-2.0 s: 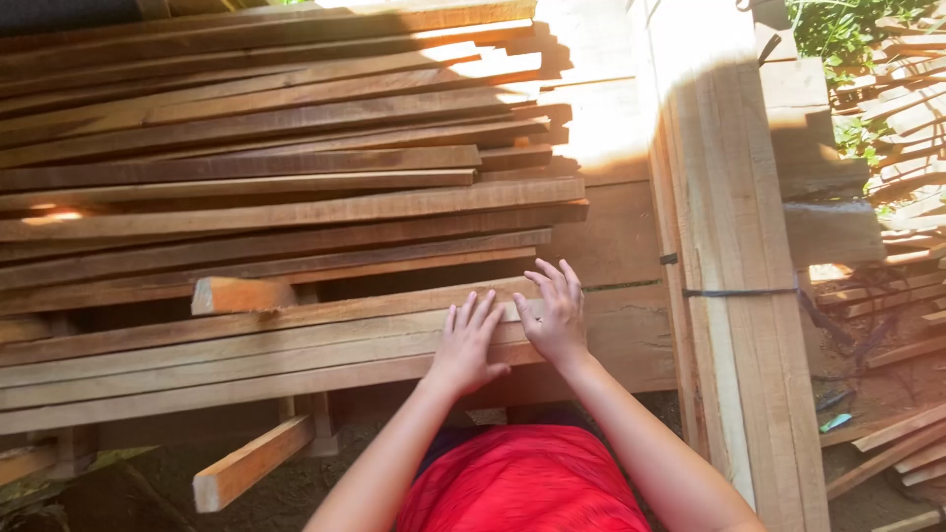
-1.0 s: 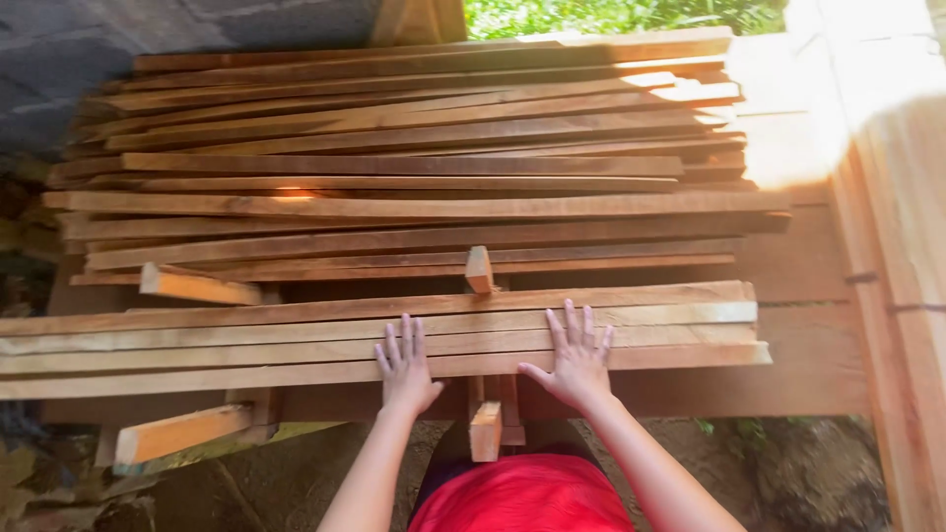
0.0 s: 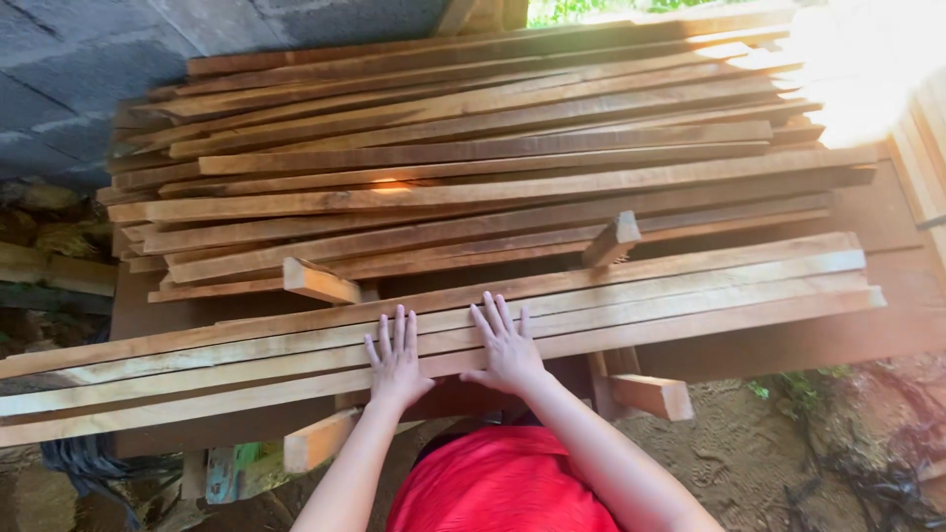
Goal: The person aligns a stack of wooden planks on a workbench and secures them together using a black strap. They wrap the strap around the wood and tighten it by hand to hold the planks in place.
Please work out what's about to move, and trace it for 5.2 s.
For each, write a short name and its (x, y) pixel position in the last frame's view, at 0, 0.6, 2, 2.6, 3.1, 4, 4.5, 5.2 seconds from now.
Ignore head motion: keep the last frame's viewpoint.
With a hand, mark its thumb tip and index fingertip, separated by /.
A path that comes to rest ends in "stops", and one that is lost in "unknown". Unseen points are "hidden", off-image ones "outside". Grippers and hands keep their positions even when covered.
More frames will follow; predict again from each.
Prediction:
stack of long pale wooden planks: (451, 332) (451, 332) (475, 345) (473, 343) (474, 347) (458, 346) (458, 339) (466, 331)
left hand: (434, 383)/(408, 311) (429, 376)/(422, 309) (413, 360)/(441, 365) (405, 345)/(425, 350) (428, 351)/(442, 358) (390, 347)/(413, 343) (330, 473)/(332, 465) (270, 371)/(304, 361)
right hand: (461, 373)/(477, 302) (471, 375)/(458, 305) (447, 306)/(472, 296) (446, 308)/(470, 299) (457, 313)/(470, 287) (458, 380)/(424, 330) (355, 374)/(344, 343) (238, 331)/(289, 300)

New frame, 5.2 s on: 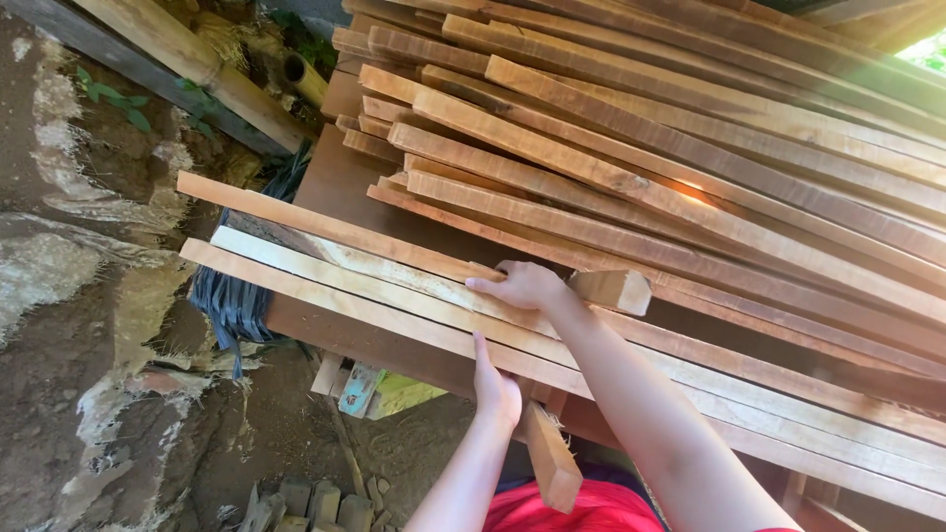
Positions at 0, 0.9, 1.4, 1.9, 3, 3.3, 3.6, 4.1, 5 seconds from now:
stack of long pale wooden planks: (658, 378) (669, 391) (668, 398) (661, 377) stops
left hand: (473, 338)/(489, 332) (448, 327)/(468, 323) (429, 316)/(446, 312) (428, 313)/(384, 332) (687, 455)/(740, 376) stops
right hand: (469, 287)/(504, 263) (436, 284)/(468, 270) (425, 281)/(447, 278) (469, 302)/(471, 266) (762, 449)/(720, 439) (747, 469)/(731, 449) (748, 462)/(739, 445) (703, 449)/(685, 436) (677, 439)/(662, 427)

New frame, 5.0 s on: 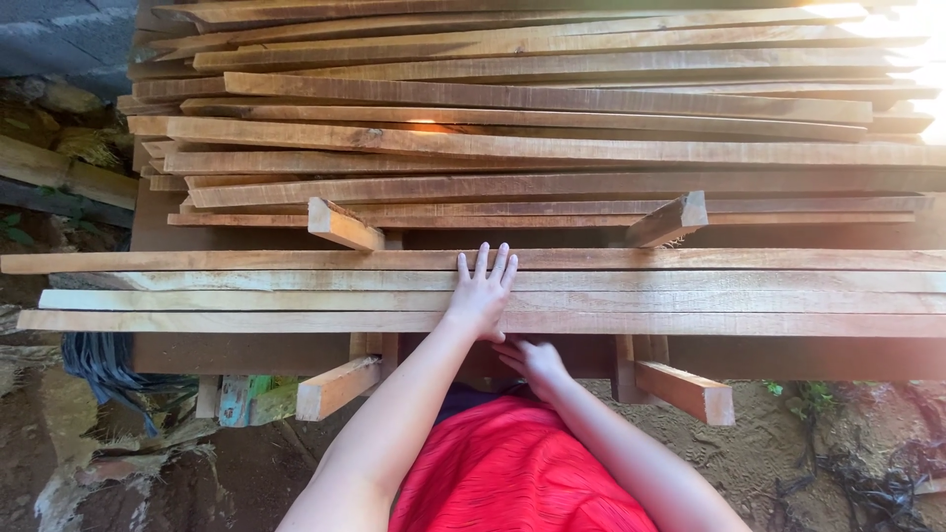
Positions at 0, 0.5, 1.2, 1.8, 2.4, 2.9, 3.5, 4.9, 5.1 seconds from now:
stack of long pale wooden planks: (500, 293) (500, 293) (500, 293) (500, 293) (500, 293) (495, 309) (505, 317) (512, 331) (514, 335)
left hand: (497, 341)/(513, 255) (500, 341)/(514, 256) (500, 341)/(514, 254) (499, 338)/(514, 252) (525, 315)/(505, 245) (511, 271)/(481, 265) (515, 278)/(486, 270) (485, 282)/(480, 271) (485, 283)/(480, 269)
right hand: (519, 338)/(509, 334) (524, 336)/(517, 331) (520, 335)/(514, 327) (509, 335)/(498, 335) (536, 318)/(537, 315) (519, 247)/(551, 257) (521, 262)/(565, 278) (522, 262)/(537, 270) (498, 263)/(514, 269)

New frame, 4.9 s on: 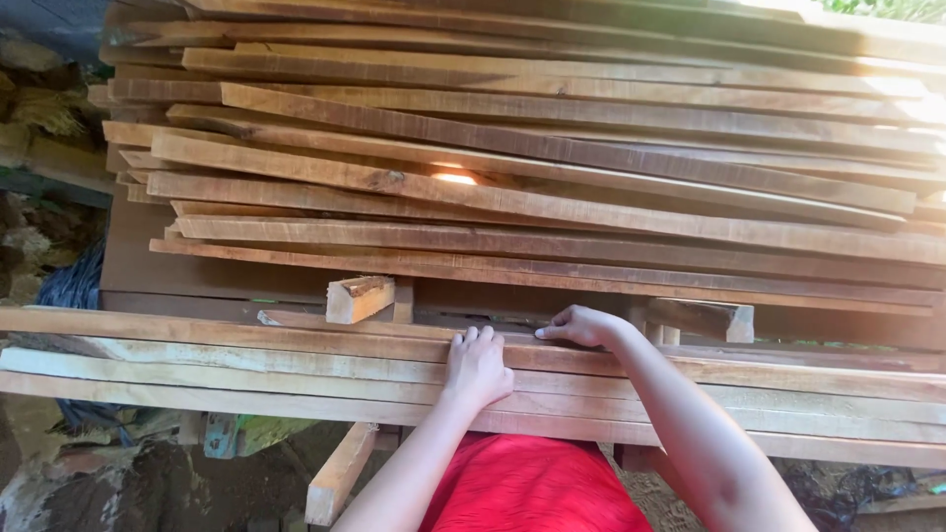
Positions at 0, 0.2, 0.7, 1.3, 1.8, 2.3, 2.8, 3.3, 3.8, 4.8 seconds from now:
left hand: (500, 368)/(493, 350) (500, 368)/(493, 347) (493, 369)/(493, 352) (491, 372)/(493, 349) (493, 369)/(493, 350) (453, 319)/(429, 335) (472, 348)/(454, 357) (468, 358)/(461, 348) (478, 327)/(456, 338) (479, 444)/(470, 346)
right hand: (537, 339)/(549, 339) (511, 336)/(524, 334) (466, 336)/(465, 337) (506, 344)/(504, 339) (497, 327)/(492, 329) (486, 325)/(495, 341) (497, 333)/(510, 339) (499, 345)/(501, 340) (494, 335)/(520, 348) (516, 459)/(516, 361)

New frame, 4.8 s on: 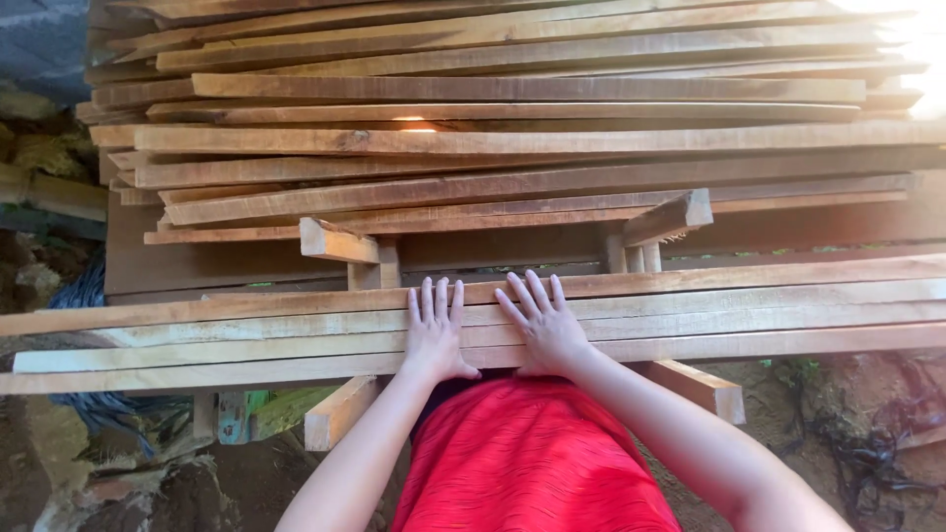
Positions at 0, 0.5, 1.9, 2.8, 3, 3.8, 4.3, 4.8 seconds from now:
stack of long pale wooden planks: (506, 325) (507, 323) (504, 303) (507, 304) (512, 300) (452, 302) stops
left hand: (478, 378)/(457, 284) (463, 364)/(456, 350) (428, 321)/(443, 318) (430, 319)/(441, 325) (431, 314)/(454, 317) (285, 325)/(315, 324) (297, 322)/(317, 326) (302, 318)/(320, 320)
right hand: (514, 383)/(501, 288) (537, 363)/(542, 335) (459, 283)/(485, 257) (466, 284)/(488, 262) (467, 282)/(478, 254) (264, 318)/(293, 261) (258, 303)/(313, 270) (257, 296)/(311, 270)

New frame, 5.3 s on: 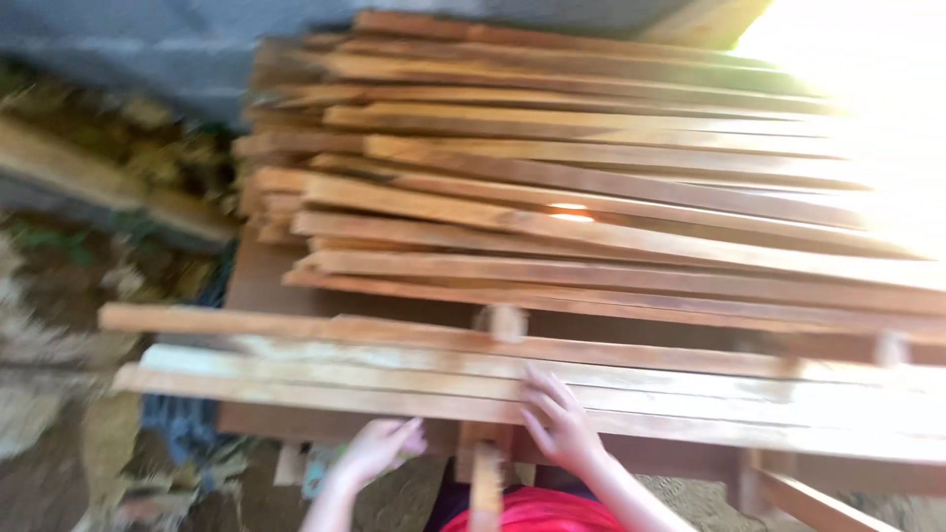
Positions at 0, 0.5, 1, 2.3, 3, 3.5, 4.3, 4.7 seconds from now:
stack of long pale wooden planks: (628, 395) (633, 377) (628, 384) (626, 368) stops
left hand: (417, 422)/(420, 434) (723, 378)/(688, 335) (729, 421)/(706, 341) (661, 423)/(629, 376) (445, 425)/(418, 369) (421, 417)/(386, 376) (286, 444)/(294, 425) (115, 444)/(108, 429)
right hand: (527, 414)/(526, 396) (745, 412)/(708, 402) (759, 406)/(726, 401) (620, 432)/(593, 432) (511, 420)/(553, 354) (439, 418)/(458, 368) (349, 406)/(360, 351) (218, 410)/(236, 402)

